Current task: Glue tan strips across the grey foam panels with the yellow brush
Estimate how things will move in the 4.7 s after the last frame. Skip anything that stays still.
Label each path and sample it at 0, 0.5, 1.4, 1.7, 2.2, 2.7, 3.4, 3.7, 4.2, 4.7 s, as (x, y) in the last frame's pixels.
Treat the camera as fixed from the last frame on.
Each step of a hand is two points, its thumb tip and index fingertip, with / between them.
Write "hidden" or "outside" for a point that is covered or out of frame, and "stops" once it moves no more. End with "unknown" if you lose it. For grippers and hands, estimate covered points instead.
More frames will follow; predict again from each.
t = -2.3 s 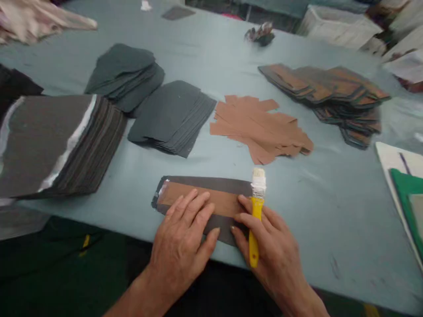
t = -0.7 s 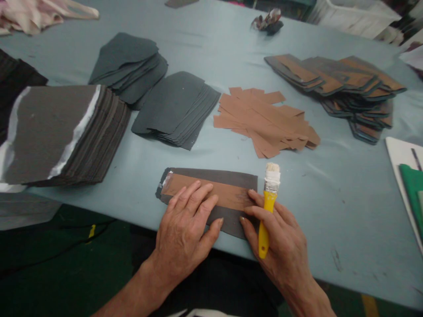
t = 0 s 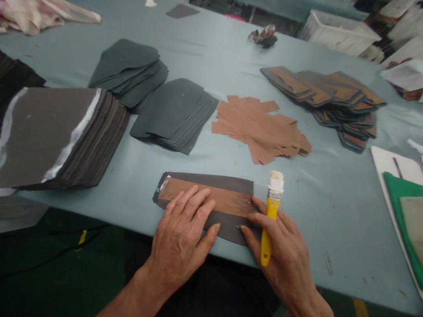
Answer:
yellow-handled glue brush: (271, 217) (286, 214) (283, 213) (283, 214) (266, 217) (265, 212) stops
left hand: (212, 219)/(215, 203) (212, 219)/(215, 203) (210, 217)/(215, 205) (217, 219)/(221, 210) stops
right hand: (245, 225)/(248, 219) (257, 221)/(262, 217) (262, 214)/(261, 215) (256, 216)/(259, 221) (244, 220)/(245, 224) (243, 218)/(245, 222) stops

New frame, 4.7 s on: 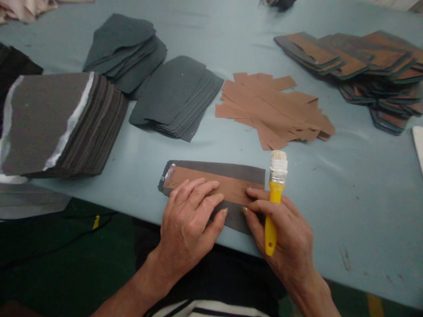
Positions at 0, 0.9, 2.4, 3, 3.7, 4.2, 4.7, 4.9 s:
left hand: (220, 206)/(222, 198) (221, 207)/(223, 198) (216, 210)/(219, 201) (204, 207)/(208, 190) (202, 204)/(207, 191) (205, 202)/(209, 189) stops

